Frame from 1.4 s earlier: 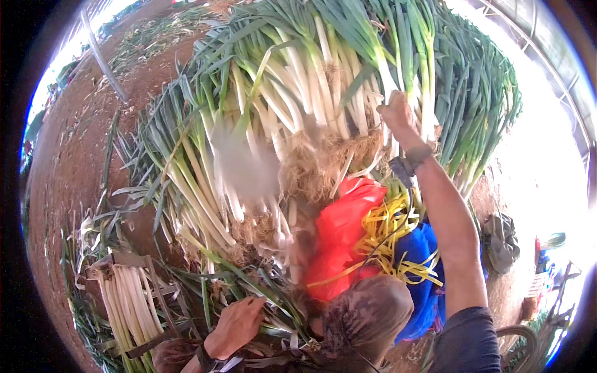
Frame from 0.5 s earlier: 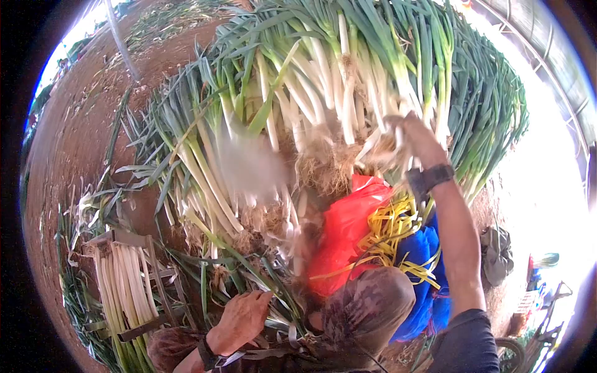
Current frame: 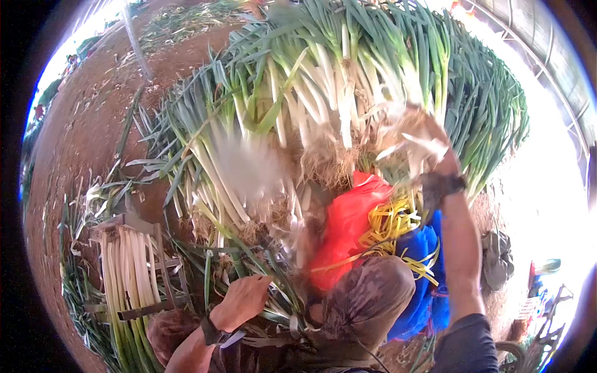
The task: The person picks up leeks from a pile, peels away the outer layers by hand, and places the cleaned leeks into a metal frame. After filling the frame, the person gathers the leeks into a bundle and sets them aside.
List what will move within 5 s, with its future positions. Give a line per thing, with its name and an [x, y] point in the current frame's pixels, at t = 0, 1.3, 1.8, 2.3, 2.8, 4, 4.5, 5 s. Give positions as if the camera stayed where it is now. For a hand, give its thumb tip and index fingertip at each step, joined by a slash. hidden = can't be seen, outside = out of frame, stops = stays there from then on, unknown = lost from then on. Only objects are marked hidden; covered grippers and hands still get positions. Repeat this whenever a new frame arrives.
first bunch of leeks: [392, 79] [345, 105] [361, 110] [288, 205] [225, 351] [182, 359] [188, 364] [206, 341]
left hand: [263, 290]/[269, 276] [323, 164]/[322, 163] [337, 198]/[317, 179] [253, 340]/[229, 308] outside [212, 354]/[194, 322] [213, 357]/[197, 326] [235, 321]/[217, 296]
right hand: [405, 127]/[396, 108] [333, 150]/[327, 146] [305, 160]/[303, 151] [332, 138]/[332, 126] [251, 224]/[240, 170] outside/[110, 368] outside/[122, 326] [107, 272]/[70, 282]

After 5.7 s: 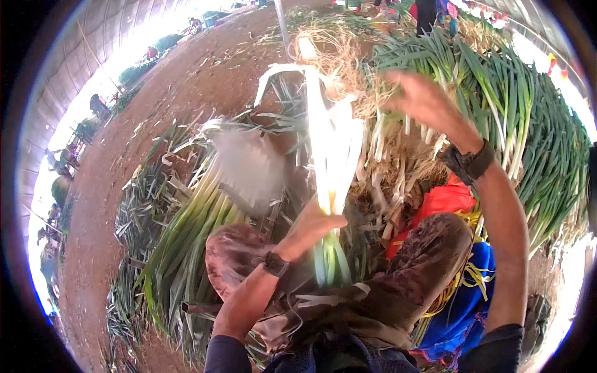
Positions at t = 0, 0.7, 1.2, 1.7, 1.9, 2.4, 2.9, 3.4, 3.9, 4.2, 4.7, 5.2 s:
first bunch of leeks: [331, 200] [344, 207] [341, 189] [350, 167] [343, 179] [330, 178] [322, 180] [328, 188] [328, 180] [278, 155] [183, 155] [223, 175]
left hand: [343, 217]/[339, 191] [351, 231]/[354, 211] [354, 207]/[355, 185] [364, 177]/[359, 147] [353, 191]/[353, 158] [338, 195]/[342, 178] [333, 182]/[335, 171] [333, 201]/[343, 175] [350, 174]/[302, 132] [287, 133]/[276, 126] [178, 131]/[156, 107] [238, 157]/[213, 115]
right hand: [380, 109]/[384, 91] [441, 36]/[439, 33] [339, 159]/[322, 125] [336, 82]/[333, 80] [355, 98]/[336, 93] [351, 104]/[342, 98] [339, 127]/[329, 126] [344, 115]/[326, 109] [341, 120]/[315, 96] [271, 130]/[281, 119] [325, 205]/[331, 207] [303, 205]/[306, 200]

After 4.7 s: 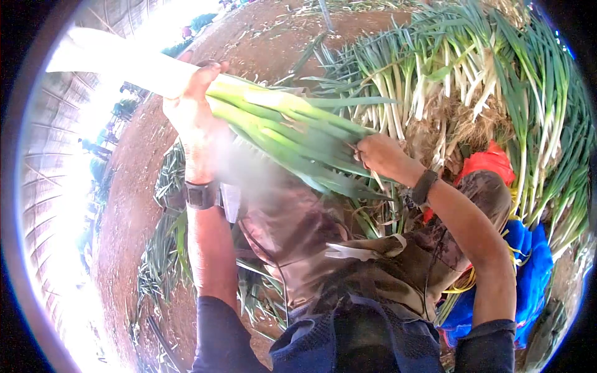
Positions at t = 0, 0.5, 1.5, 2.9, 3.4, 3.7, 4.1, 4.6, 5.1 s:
first bunch of leeks: [219, 93] [254, 101] [293, 99] [172, 99] [75, 154] [71, 169] [235, 156] [258, 138] [251, 135]
left hand: [214, 65]/[194, 52] [267, 81]/[246, 52] [302, 77]/[278, 62] [153, 73]/[147, 67] [47, 153]/[39, 145] [83, 157]/[74, 154] [225, 172]/[222, 163] [251, 150]/[246, 136] [244, 149]/[244, 134]
right hand: [360, 153]/[367, 156] [332, 136]/[337, 135] [361, 176]/[369, 167] [350, 118]/[352, 114] [379, 143]/[377, 138] [348, 142]/[349, 140] [356, 170]/[349, 164] [375, 134]/[377, 133] [398, 127]/[401, 127]

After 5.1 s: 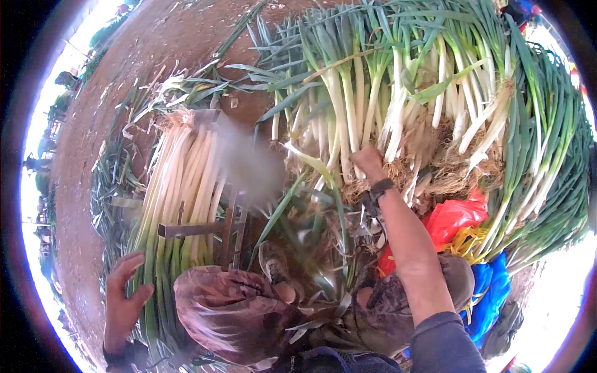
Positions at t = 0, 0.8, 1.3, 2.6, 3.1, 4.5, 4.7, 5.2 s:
second bunch of leeks: [356, 89] [353, 93] [348, 107] [337, 88] [348, 88] [367, 256] [334, 338] outside
single leek with green leaves: [336, 95] [333, 100] [323, 115] [294, 118] stops
left hand: [150, 290]/[141, 256] [167, 359]/[159, 331] [326, 317]/[330, 298] [355, 272]/[354, 268] [347, 268]/[346, 264] [368, 283]/[397, 263] [364, 331]/[389, 329] [357, 363]/[369, 355]
right hand: [355, 153]/[359, 152] [336, 160]/[340, 161] [329, 177]/[332, 174] [337, 147]/[347, 145] [357, 140]/[370, 129] [367, 333]/[370, 298] outside/[359, 357] outside

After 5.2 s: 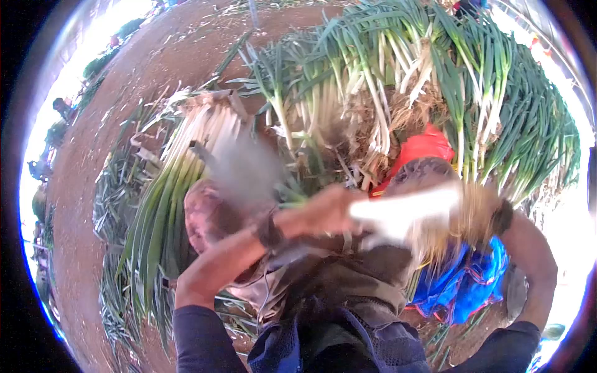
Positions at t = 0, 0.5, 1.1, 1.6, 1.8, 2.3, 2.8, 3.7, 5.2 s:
second bunch of leeks: [317, 207] [287, 89] [313, 101] [320, 130] [327, 130] [328, 142] [318, 161] [321, 158] [345, 141]
left hand: [359, 223]/[367, 211] outside [331, 57]/[329, 41] [323, 90]/[329, 63] [343, 104]/[345, 79] [336, 128]/[345, 114] [335, 146]/[338, 136] [338, 140]/[341, 121] [345, 153]/[355, 130]
right hand: [403, 221]/[386, 221] [327, 161]/[326, 119] [329, 39]/[326, 15] [366, 29]/[340, 22] [354, 39]/[334, 34] [357, 47]/[366, 6] [426, 11]/[421, 3] [401, 46]/[402, 26] [357, 46]/[313, 22]

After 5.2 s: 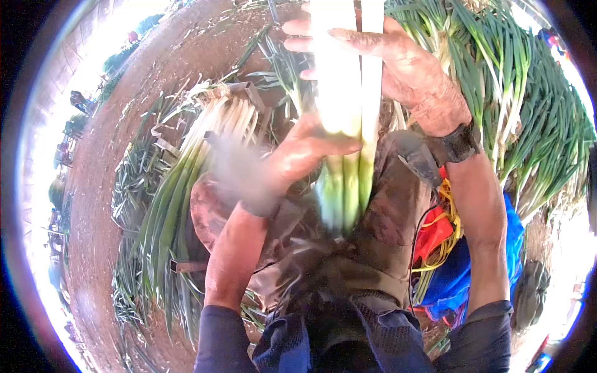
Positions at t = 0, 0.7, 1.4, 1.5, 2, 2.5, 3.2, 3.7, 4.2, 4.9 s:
second bunch of leeks: [345, 131] [180, 58] [72, 215] [103, 208] [167, 149] [172, 137] [163, 151] [172, 138] [189, 127] [189, 127]
left hand: [350, 144]/[362, 121] [159, 29]/[167, 13] [77, 215]/[70, 214] [108, 215]/[103, 210] [164, 164]/[165, 165] [177, 151]/[177, 153] [169, 176]/[164, 175] [168, 168]/[171, 165] [163, 174]/[159, 160] [233, 174]/[234, 155]
right hand: [344, 31]/[305, 13] outside [233, 96]/[239, 95] [238, 101]/[244, 100] [195, 112]/[198, 118] [194, 112]/[200, 115] [183, 116]/[193, 120] [193, 116]/[193, 120] [293, 115]/[298, 118] [327, 109]/[334, 113]

